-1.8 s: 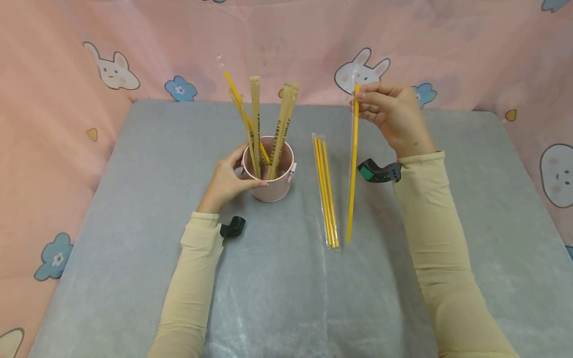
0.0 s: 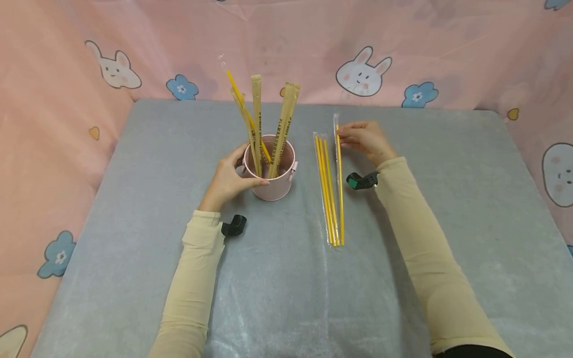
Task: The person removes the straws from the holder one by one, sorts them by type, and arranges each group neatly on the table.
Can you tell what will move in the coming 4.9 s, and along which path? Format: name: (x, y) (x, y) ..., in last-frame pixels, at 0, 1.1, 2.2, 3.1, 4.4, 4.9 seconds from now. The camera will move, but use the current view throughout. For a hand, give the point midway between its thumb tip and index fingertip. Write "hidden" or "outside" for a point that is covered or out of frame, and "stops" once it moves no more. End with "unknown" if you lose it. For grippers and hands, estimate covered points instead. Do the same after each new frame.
yellow straw in clear wrapper: (340, 184) (337, 193) (338, 197) stops
right hand: (345, 133) (338, 146) (338, 149) (336, 142) (297, 112) (285, 104)

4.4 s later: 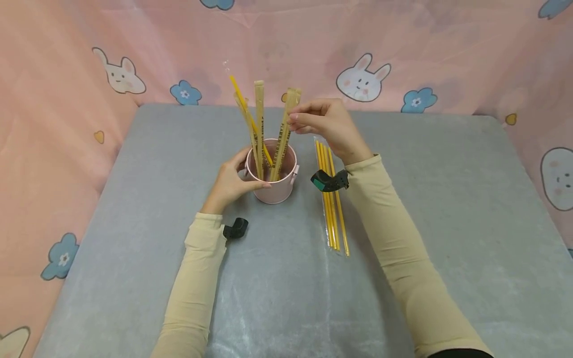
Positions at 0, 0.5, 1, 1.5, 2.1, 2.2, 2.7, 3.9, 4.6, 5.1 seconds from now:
yellow straw in clear wrapper: (253, 125) (253, 125) (253, 125) (253, 125) (254, 126) (252, 126) (254, 125) (277, 105) (297, 98) (326, 93)
right hand: (298, 116) (287, 109) (276, 110) (269, 116) (263, 127) (262, 128) (264, 128) (283, 108) (306, 99) (333, 96)

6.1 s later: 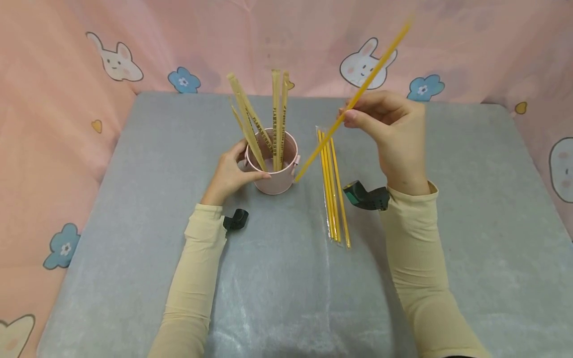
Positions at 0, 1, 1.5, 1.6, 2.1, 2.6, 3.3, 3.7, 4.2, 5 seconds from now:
yellow straw in clear wrapper: (353, 102) hidden (372, 167) (367, 170) (356, 180) (356, 187) (354, 185) (346, 186) stops
right hand: (355, 111) (371, 144) (365, 158) (363, 159) (355, 168) (353, 173) (353, 173) (349, 181) (347, 181) (350, 177)

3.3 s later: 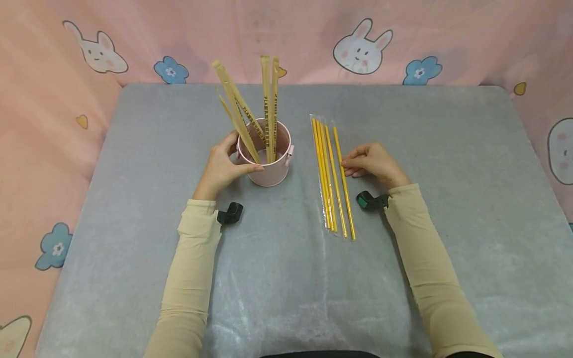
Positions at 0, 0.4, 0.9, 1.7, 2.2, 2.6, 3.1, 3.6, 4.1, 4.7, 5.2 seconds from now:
straw in brown paper wrapper: (275, 107) (275, 107) (275, 107) (275, 107) (275, 107) (275, 107) (275, 107) (275, 111) (277, 106) (296, 90) (324, 78)
right hand: (349, 163) (345, 171) (343, 171) (345, 167) (349, 163) (351, 162) (326, 128) (284, 108) (284, 103) (307, 82) (336, 67)

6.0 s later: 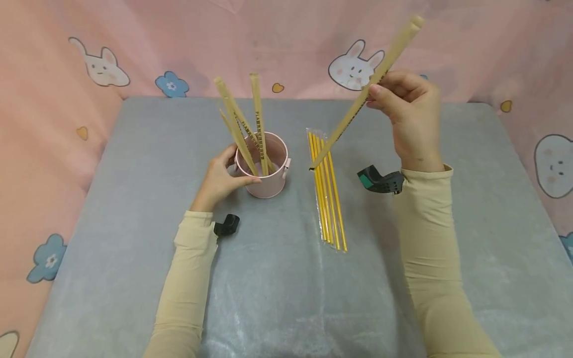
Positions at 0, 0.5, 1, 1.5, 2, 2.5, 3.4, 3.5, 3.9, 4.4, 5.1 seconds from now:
straw in brown paper wrapper: (366, 94) (376, 131) (368, 163) (359, 183) (357, 186) (358, 187) stops
right hand: (377, 87) (385, 112) (372, 142) (362, 162) (361, 167) (361, 168) (362, 168) (362, 170) (362, 170) (362, 170) (356, 158)

